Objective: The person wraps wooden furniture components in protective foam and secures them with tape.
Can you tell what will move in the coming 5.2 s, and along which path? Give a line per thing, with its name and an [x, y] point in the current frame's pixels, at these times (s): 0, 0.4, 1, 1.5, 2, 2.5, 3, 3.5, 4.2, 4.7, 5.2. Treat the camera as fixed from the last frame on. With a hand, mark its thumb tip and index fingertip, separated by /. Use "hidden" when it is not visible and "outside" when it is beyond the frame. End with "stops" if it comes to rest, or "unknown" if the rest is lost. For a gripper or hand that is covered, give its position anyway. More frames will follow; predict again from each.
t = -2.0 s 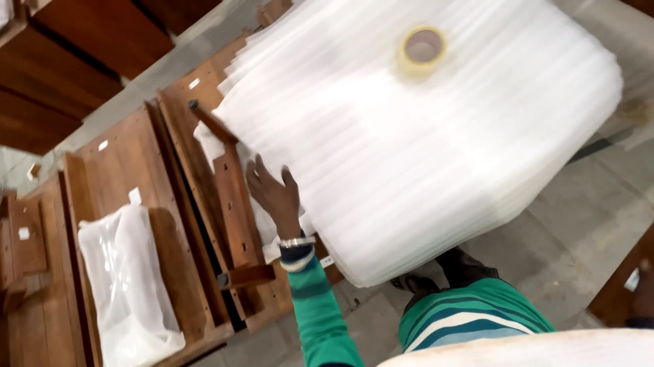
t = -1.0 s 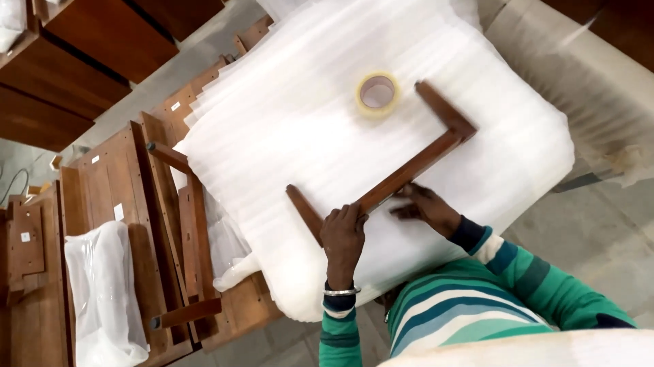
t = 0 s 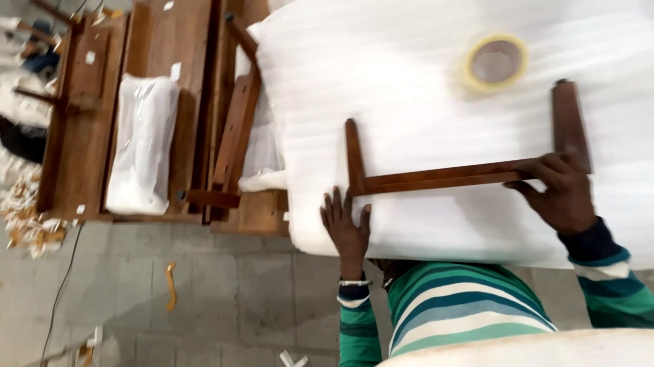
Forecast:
U-shaped wooden leg frame: [460, 176] [474, 171] [462, 175] [461, 177] [454, 177] [461, 169] [461, 169] [461, 169] [461, 169] [461, 169] hidden
roll of clear packing tape: [494, 64] [494, 64] [494, 64] [494, 64] [494, 64] [494, 64] [494, 64] [492, 64] [491, 64] [405, 34] [378, 35]
white foam sheet: [470, 143] [470, 143] [470, 143] [470, 143] [449, 152] [462, 179] [473, 145] [457, 127] [445, 125] stops
left hand: [369, 205]/[350, 190] [366, 204]/[345, 191] [369, 202]/[344, 189] [362, 208]/[335, 194] [309, 247]/[305, 249] [320, 250]/[328, 236] [297, 202]/[306, 189] [359, 187]/[348, 157] [394, 183]/[378, 163] [413, 177]/[394, 159] [436, 169]/[419, 151]
right hand: [509, 186]/[516, 169] [502, 183]/[509, 166] [504, 181]/[509, 164] [507, 184]/[515, 166] [517, 185]/[525, 168] [477, 247]/[477, 199] [593, 253]/[577, 236] [508, 40]/[514, 28] [486, 92]/[481, 77] [408, 62]/[401, 47] [283, 193]/[259, 162]

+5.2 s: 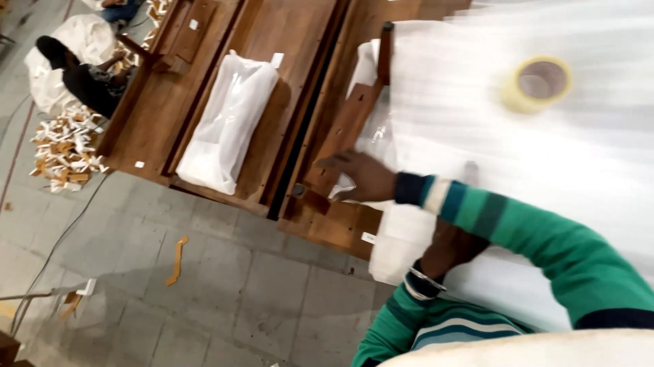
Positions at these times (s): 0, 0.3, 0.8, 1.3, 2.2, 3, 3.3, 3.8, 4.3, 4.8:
U-shaped wooden leg frame: [347, 131] [343, 134] [293, 143] [483, 122] [517, 151] [527, 151] [543, 152] [541, 153] [533, 155] [530, 156]
left hand: [497, 224]/[481, 200] [497, 227]/[488, 199] [480, 225]/[479, 202] [429, 197]/[424, 177] [380, 181]/[382, 170] [408, 178]/[397, 168] [422, 181]/[397, 156] [422, 177]/[401, 154] [416, 184]/[397, 159] [419, 182]/[400, 159]
right hand: [336, 200]/[322, 161] [307, 210]/[302, 179] [366, 239]/[339, 196] [587, 224]/[537, 233] [643, 241]/[601, 231] [599, 211]/[637, 187] [623, 211]/outside [612, 211]/outside [611, 212]/outside [612, 204]/outside

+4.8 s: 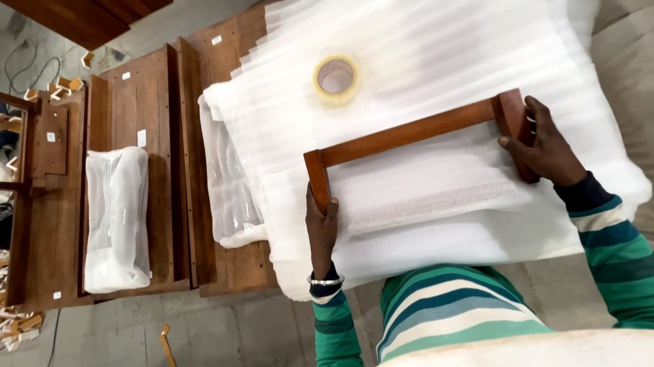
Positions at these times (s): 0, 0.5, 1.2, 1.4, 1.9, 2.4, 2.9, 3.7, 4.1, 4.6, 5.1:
U-shaped wooden leg frame: [411, 133] [399, 142] [438, 128] stops
roll of clear packing tape: [335, 80] [335, 80] [368, 80] [441, 92] [577, 133] [642, 142] [518, 122] [586, 182] [500, 154] [445, 160] [429, 152]
white foam sheet: [417, 163] [417, 163] [417, 163] [417, 163] [445, 143] [420, 145] [423, 171] [449, 183] [444, 164] stops
left hand: [335, 197]/[311, 181] [339, 194]/[310, 182] [327, 100]/[315, 86] [348, 70]/[333, 48] [369, 59]/[369, 55] [404, 213]/[424, 202] [397, 223]/[419, 213] [449, 204]/[454, 191] [446, 206]/[458, 189] [453, 212]/[453, 197] [425, 208]/[424, 201]
right hand: [501, 141]/[529, 95] [384, 124]/[370, 95] [388, 107]/[388, 88] [465, 137]/[465, 113] [569, 184]/[579, 169] [598, 200]/[600, 177] [510, 150]/[518, 138] [544, 206]/[546, 189] [486, 175]/[483, 154] [438, 181]/[437, 164] [424, 175]/[424, 164]

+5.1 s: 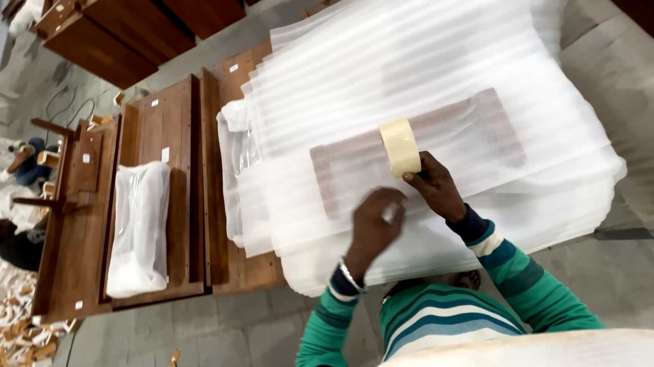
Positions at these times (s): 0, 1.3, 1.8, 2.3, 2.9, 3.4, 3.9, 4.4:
roll of clear packing tape: [400, 148] [435, 176] [446, 175] [446, 175] [441, 169] [463, 242] [462, 225] [456, 202]
left hand: [403, 202]/[402, 196] [398, 101]/[397, 105] [411, 119]/[394, 128] [410, 124]/[400, 128] [428, 124]/[419, 130] [430, 127]/[422, 127] [426, 232]/[431, 222] [420, 195]/[416, 167]
right hand: [404, 175]/[405, 165] [445, 206]/[433, 186] [454, 200]/[445, 191] [454, 197]/[447, 191] [443, 178]/[458, 149] [461, 230]/[459, 229] [464, 219]/[461, 212] [450, 187]/[450, 181]

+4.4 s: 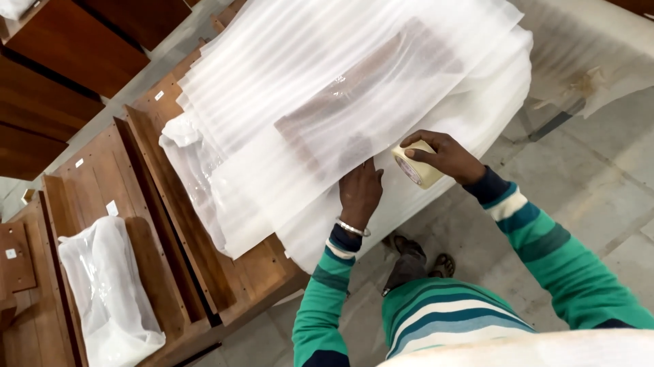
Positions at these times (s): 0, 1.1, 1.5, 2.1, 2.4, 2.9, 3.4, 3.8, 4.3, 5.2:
roll of clear packing tape: [419, 163] [458, 178] [460, 180] [499, 183] [506, 195] [384, 76] [305, 68] [287, 76] stops
white foam sheet: [366, 112] [366, 112] [366, 112] [366, 112] [366, 112] [366, 112] [366, 112] [364, 127] [336, 102] [346, 103]
left hand: [382, 174]/[368, 149] [437, 148]/[438, 139] [442, 152]/[436, 151] [440, 139]/[444, 128] [454, 183]/[458, 151] [421, 223]/[410, 189] [385, 214]/[372, 199] [358, 193]/[325, 188] [331, 195]/[300, 196] [314, 183]/[294, 186]
right hand: [407, 153]/[404, 149] [433, 162]/[437, 158] [439, 156]/[438, 159] [492, 153]/[494, 153] [509, 175]/[502, 173] [388, 93]/[378, 67] [311, 97]/[282, 66] [282, 168]/[266, 156] [293, 189]/[277, 178] [296, 171]/[286, 175]

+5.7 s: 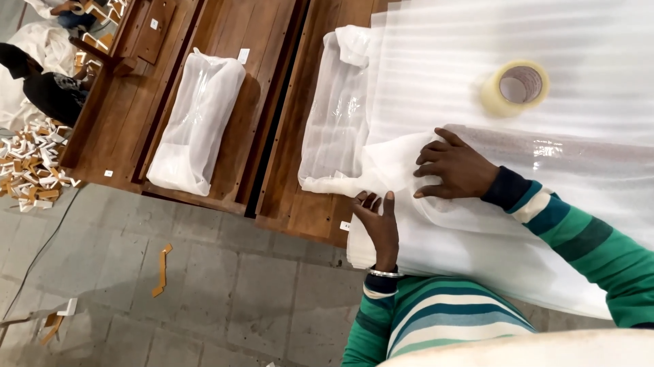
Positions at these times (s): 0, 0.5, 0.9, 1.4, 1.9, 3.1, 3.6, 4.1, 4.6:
roll of clear packing tape: [515, 88] [515, 88] [515, 88] [515, 88] [515, 88] [501, 97] [485, 115] [458, 162] [443, 157]
white foam sheet: [567, 181] [568, 184] [569, 185] [563, 186] [562, 192] [541, 202] [554, 198] [548, 196] [548, 196]
left hand: [392, 193]/[367, 191] [415, 208]/[409, 192] [413, 204]/[405, 196] [419, 181]/[386, 168] [406, 172]/[411, 180] [478, 220]/[459, 187] [483, 215]/[464, 187] [452, 205]/[449, 199] [405, 156]/[410, 159]
right hand: [418, 198]/[421, 176] [423, 191]/[412, 172] [425, 192]/[421, 185] [424, 195]/[423, 184] [438, 207]/[442, 167] [489, 124]/[488, 109] [509, 139]/[496, 114] [491, 169]/[468, 150] [458, 160]/[431, 137]

